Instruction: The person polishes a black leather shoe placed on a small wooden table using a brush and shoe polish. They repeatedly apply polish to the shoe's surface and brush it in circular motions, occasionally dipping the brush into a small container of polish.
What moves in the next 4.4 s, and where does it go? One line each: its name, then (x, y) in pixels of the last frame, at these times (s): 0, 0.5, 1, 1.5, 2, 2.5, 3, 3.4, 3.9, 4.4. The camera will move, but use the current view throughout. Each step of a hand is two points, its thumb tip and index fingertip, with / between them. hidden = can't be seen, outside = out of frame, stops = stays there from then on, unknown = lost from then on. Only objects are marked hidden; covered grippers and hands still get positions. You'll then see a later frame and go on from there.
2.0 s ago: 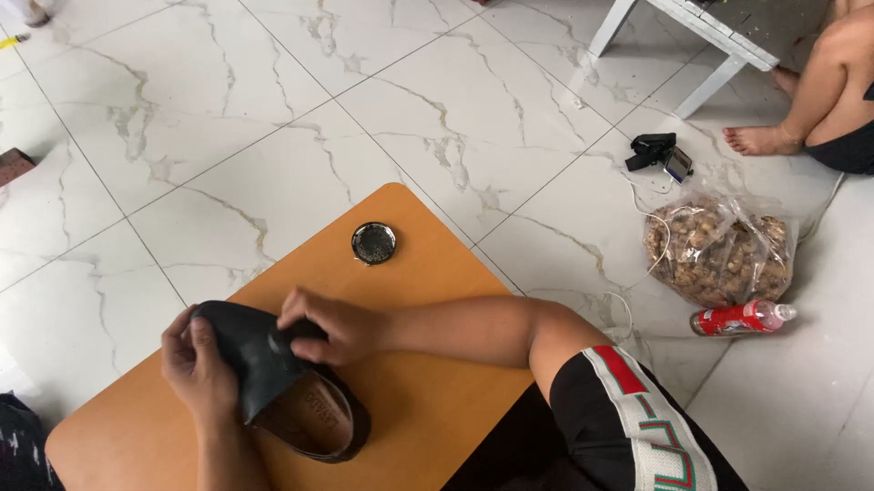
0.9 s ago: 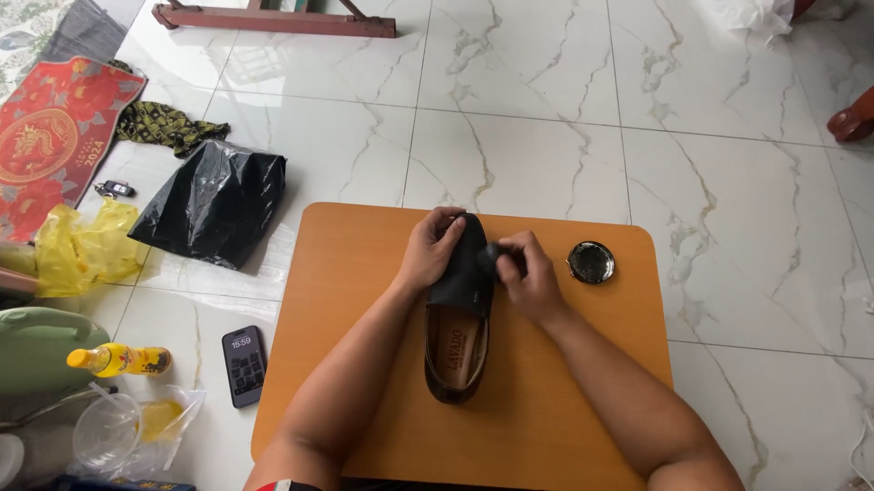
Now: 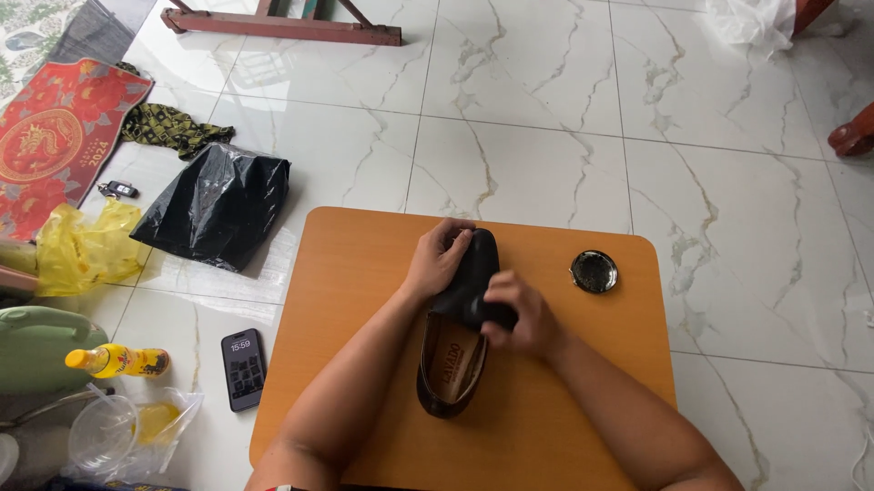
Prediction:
black oval shoe brush: (494, 314) (527, 255) (523, 258) (535, 261) (525, 260) (533, 260) (498, 282) (480, 324) (504, 281) (487, 318)
right hand: (479, 331)/(485, 295) (519, 260)/(538, 226) (514, 268)/(531, 240) (526, 272)/(555, 254) (512, 266)/(537, 249) (521, 266)/(550, 253) (494, 297)/(488, 254) (472, 344)/(466, 323) (497, 278)/(498, 270) (483, 331)/(485, 326)

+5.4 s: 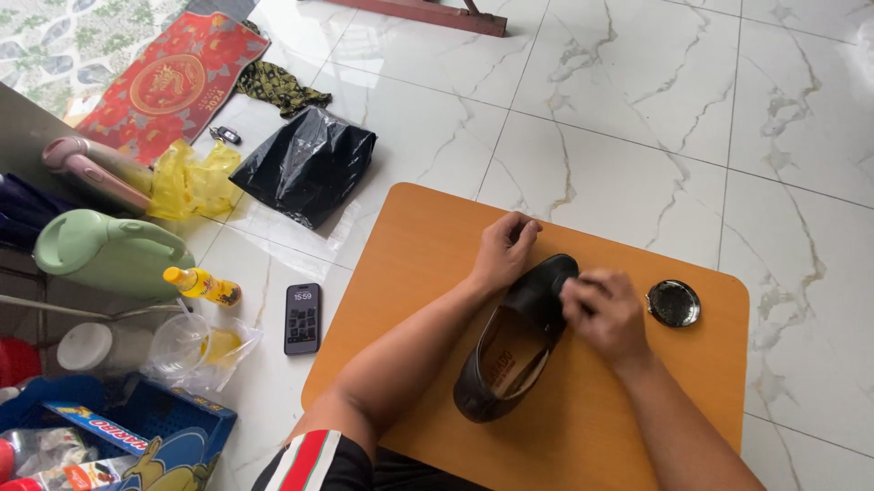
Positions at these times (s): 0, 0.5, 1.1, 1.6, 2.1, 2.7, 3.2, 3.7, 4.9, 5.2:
black oval shoe brush: (574, 292) (555, 325) (570, 291) (542, 310) (580, 273) (563, 306) (589, 283) (611, 343) (582, 271) (582, 271)
left hand: (532, 222)/(537, 228) (531, 222)/(538, 231) (541, 227)/(546, 235) (549, 234)/(549, 239) (549, 235)/(551, 239) (549, 238)/(553, 240) stops
right hand: (568, 291)/(568, 289) (540, 332)/(541, 328) (563, 289)/(565, 288) (536, 321)/(536, 317) (573, 263)/(577, 264) (546, 304)/(551, 307) (584, 273)/(584, 271) (634, 320)/(598, 300) (586, 256)/(579, 252) (587, 256)/(578, 254)

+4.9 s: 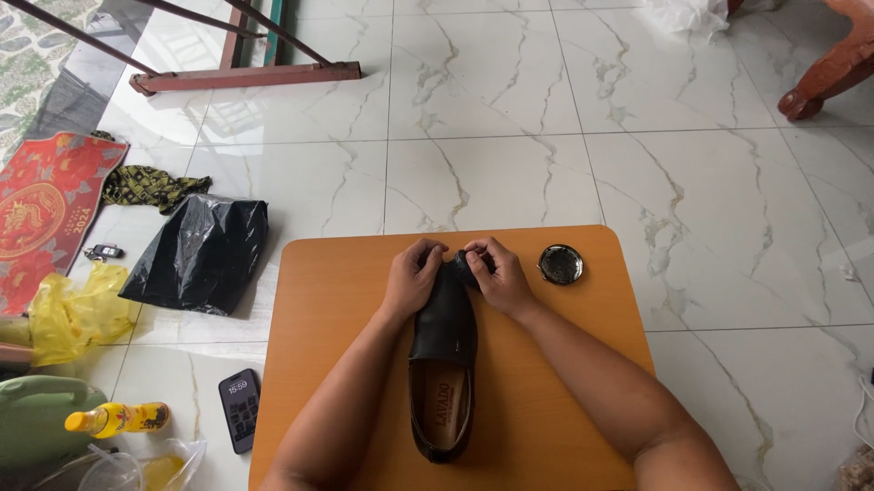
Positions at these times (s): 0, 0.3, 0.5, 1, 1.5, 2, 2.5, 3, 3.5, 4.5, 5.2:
right hand: (470, 252)/(465, 250) (471, 252)/(465, 252) (470, 252)/(464, 253) (472, 251)/(465, 250) (471, 250)/(465, 251) (471, 251)/(465, 250) (472, 251)/(465, 250) (472, 250)/(466, 249) (490, 231)/(482, 243) (474, 249)/(469, 249) (474, 250)/(468, 249)

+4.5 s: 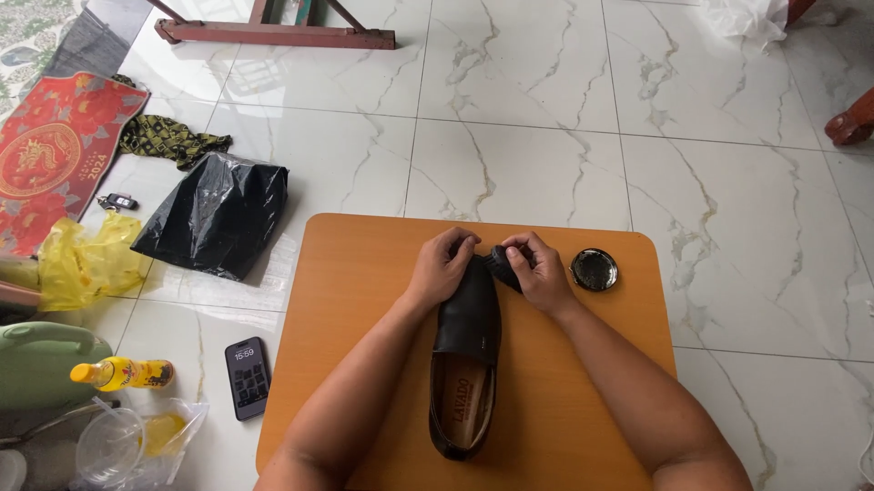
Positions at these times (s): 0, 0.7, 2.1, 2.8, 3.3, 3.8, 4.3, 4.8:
black oval shoe brush: (507, 266) (506, 265) (506, 265) (515, 256) (540, 267) (540, 267) (513, 264) (513, 267)
right hand: (509, 246)/(503, 245) (510, 246)/(502, 245) (509, 247)/(503, 245) (511, 246)/(515, 239) (633, 420)/(600, 386) (517, 281)/(506, 266) (497, 268)/(503, 247) (496, 271)/(500, 251)

